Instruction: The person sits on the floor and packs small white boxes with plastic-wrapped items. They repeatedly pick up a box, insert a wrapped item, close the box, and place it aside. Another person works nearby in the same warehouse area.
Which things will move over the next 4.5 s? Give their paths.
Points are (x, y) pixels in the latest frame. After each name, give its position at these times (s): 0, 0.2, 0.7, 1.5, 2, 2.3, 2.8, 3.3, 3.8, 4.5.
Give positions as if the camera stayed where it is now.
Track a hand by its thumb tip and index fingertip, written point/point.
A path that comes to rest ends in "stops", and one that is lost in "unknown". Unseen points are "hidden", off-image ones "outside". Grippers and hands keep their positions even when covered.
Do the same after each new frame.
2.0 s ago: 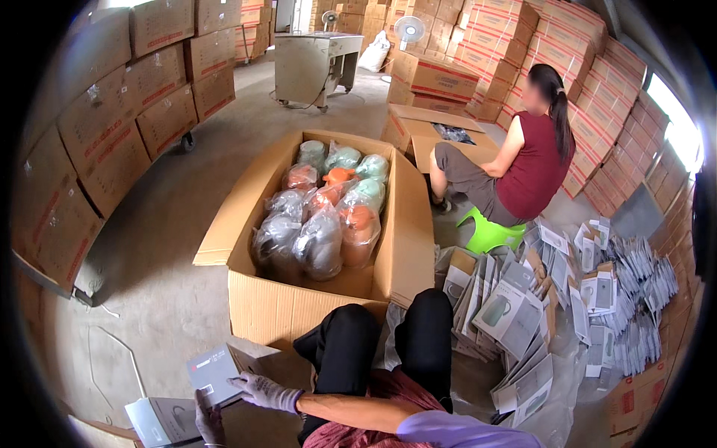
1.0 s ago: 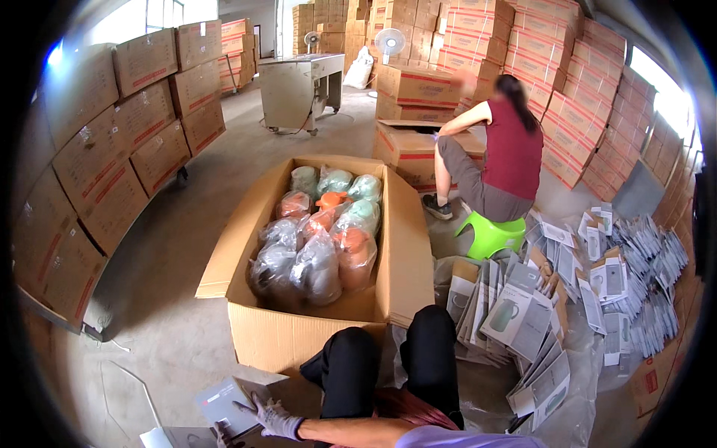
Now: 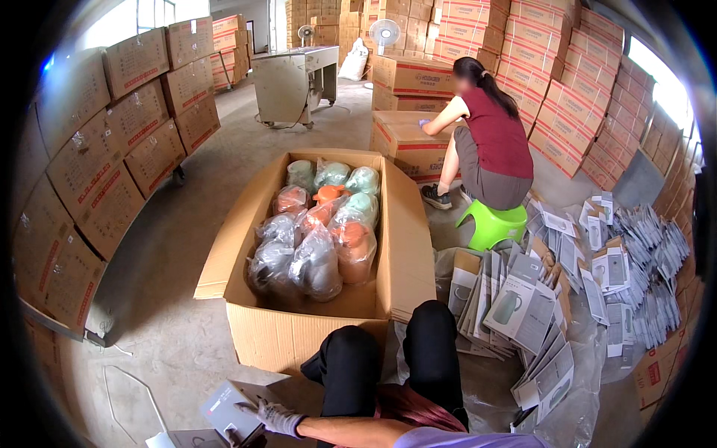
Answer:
white and gray product box: (233, 412) (240, 409) (225, 417) (154, 408) (156, 408) stops
white and gray product box: (520, 310) (520, 310) (520, 310) (520, 310) (520, 310) (514, 311) (539, 283) (505, 291) (472, 306) (345, 278)
left hand: (227, 429)/(259, 427) (232, 428)/(256, 425) (235, 427)/(244, 421) (143, 388)/(149, 383) (166, 379)/(165, 377) (189, 368)/(186, 356) (438, 269)/(431, 250) (440, 203)/(458, 217) (404, 255)/(434, 257) (266, 315)/(276, 308)
right hand: (265, 416)/(235, 402) (267, 404)/(240, 400) (256, 403)/(259, 390) (355, 325)/(349, 304) (491, 348)/(503, 339) (526, 348)/(536, 338) (567, 307)/(570, 293) (536, 346)/(547, 301) (509, 341)/(515, 273) (425, 298)/(430, 275)

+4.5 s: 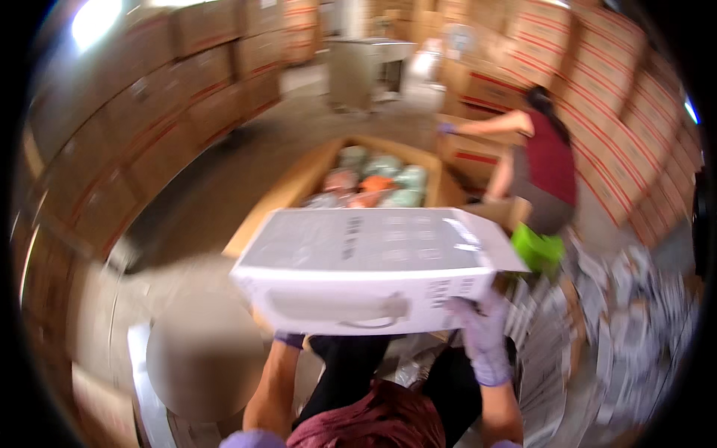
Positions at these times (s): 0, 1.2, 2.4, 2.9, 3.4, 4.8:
white and gray product box: (370, 269) (236, 339) (230, 337) stops
plastic-wrapped white jug: hidden (351, 249) (391, 336) (352, 400) (397, 375) (255, 294)
left hand: (287, 285)/(297, 281) (227, 365)/(221, 357) (308, 247)/(313, 245) (291, 295)/(341, 319) (298, 334)/(301, 318) (194, 340)/(201, 323)
right hand: (437, 306)/(448, 285) (335, 259)/(333, 250) (428, 361)/(423, 319) (384, 383)/(378, 363) (401, 276)/(399, 282) (335, 275)/(327, 269)

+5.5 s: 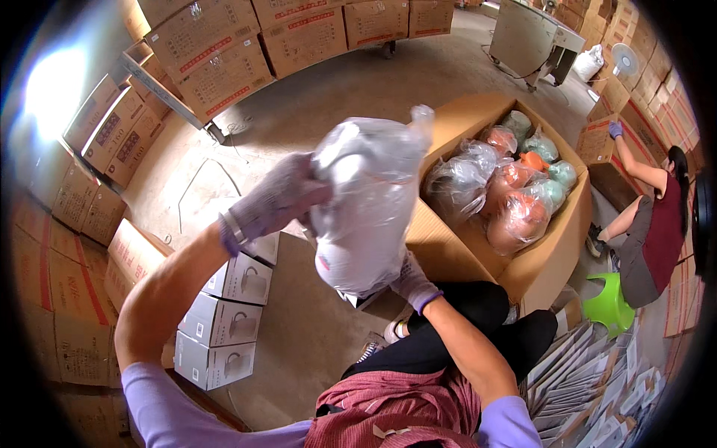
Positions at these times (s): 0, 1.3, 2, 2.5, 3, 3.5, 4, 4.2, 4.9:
white and gray product box: (370, 298) (338, 270) (347, 268) (349, 268) (344, 274) (234, 383) (277, 378) hidden hidden
plastic-wrapped white jug: (364, 207) (346, 275) hidden hidden hidden hidden hidden hidden hidden
left hand: (325, 197)/(326, 193) (325, 268)/(325, 255) (345, 283)/(339, 258) (348, 305)/(348, 280) (328, 280)/(318, 273) (226, 398)/(235, 391) (217, 321)/(204, 313) (315, 264)/(305, 237) (465, 281)/(473, 258)
right hand: (374, 267)/(375, 246) (368, 291)/(367, 251) (356, 303)/(356, 274) (378, 286)/(394, 254) (362, 279)/(367, 274) (259, 384)/(255, 366) (525, 319)/(537, 303) (532, 366)/(539, 361) (496, 447)/outside

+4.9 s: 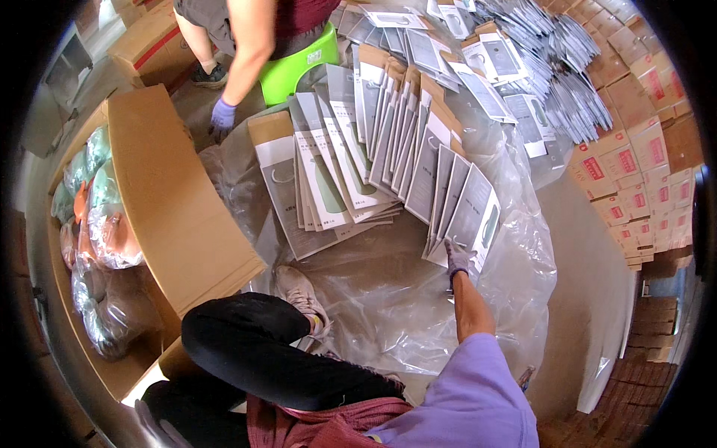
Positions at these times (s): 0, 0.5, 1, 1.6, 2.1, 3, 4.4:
white and gray product box: (474, 221) (484, 215) (347, 158) hidden hidden (98, 336) outside
left hand: (164, 420)/(143, 405) (161, 393)/(142, 372) (67, 232)/(92, 165) unknown
right hand: (441, 242)/(473, 246) (467, 252)/(474, 242) (520, 279)/(514, 244) outside unknown

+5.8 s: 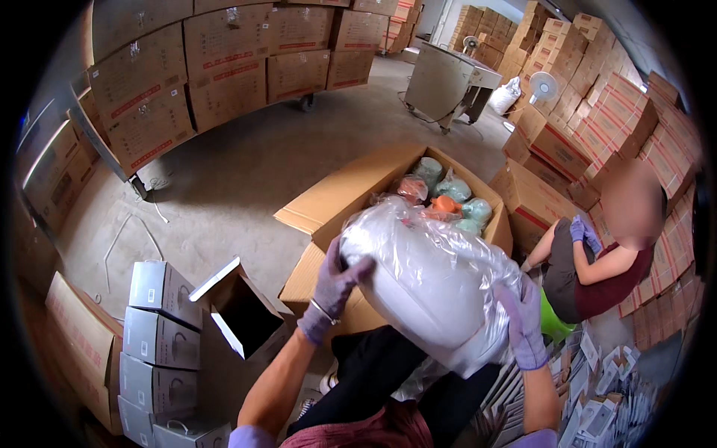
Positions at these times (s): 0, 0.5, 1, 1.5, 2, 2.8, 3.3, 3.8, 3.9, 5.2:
white and gray product box: (244, 314) (244, 314) (219, 282) (260, 313) (255, 319) (250, 310) (257, 306) (254, 308) (261, 306) (252, 316)
plastic-wrapped white jug: (431, 286) (380, 329) (280, 332) (270, 318) (273, 317) (254, 325) (258, 317) (252, 314) (252, 314) hidden
left hand: (369, 261)/(355, 234) (286, 313)/(289, 303) (234, 343)/(226, 333) (253, 352)/(258, 352) (232, 360)/(238, 358) (241, 351)/(226, 333) (253, 342)/(226, 324) (244, 343)/(220, 323) (247, 341)/(223, 319) (248, 348)/(237, 325)
right hand: (496, 289)/(497, 269) (444, 348)/(448, 312) (332, 333)/(324, 299) (264, 318)/(253, 305) (261, 365)/(264, 364) (263, 320)/(235, 301) (248, 301)/(243, 290) (280, 306)/(287, 276) (278, 310)/(289, 278) (285, 337)/(273, 318)

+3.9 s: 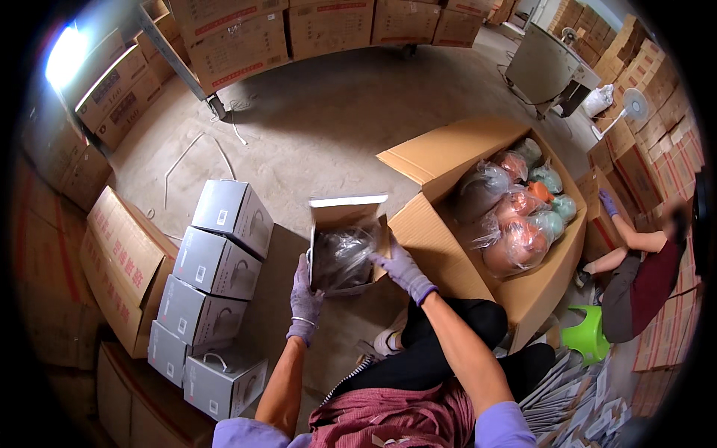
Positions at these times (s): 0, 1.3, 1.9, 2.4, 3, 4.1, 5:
white and gray product box: (347, 249) (335, 257) (324, 273) (238, 335) hidden hidden hidden
left hand: (324, 283)/(305, 255) (323, 291)/(319, 264) (302, 288)/(320, 287) (251, 367)/(254, 360) (486, 258)/(487, 245) (416, 198)/(425, 200) (443, 301)/(452, 295)
right hand: (369, 257)/(385, 225) (366, 287)/(360, 264) (345, 309)/(347, 268) (300, 346)/(286, 320) (499, 407)/(501, 403) (549, 334)/(554, 321) (507, 312)/(533, 272)

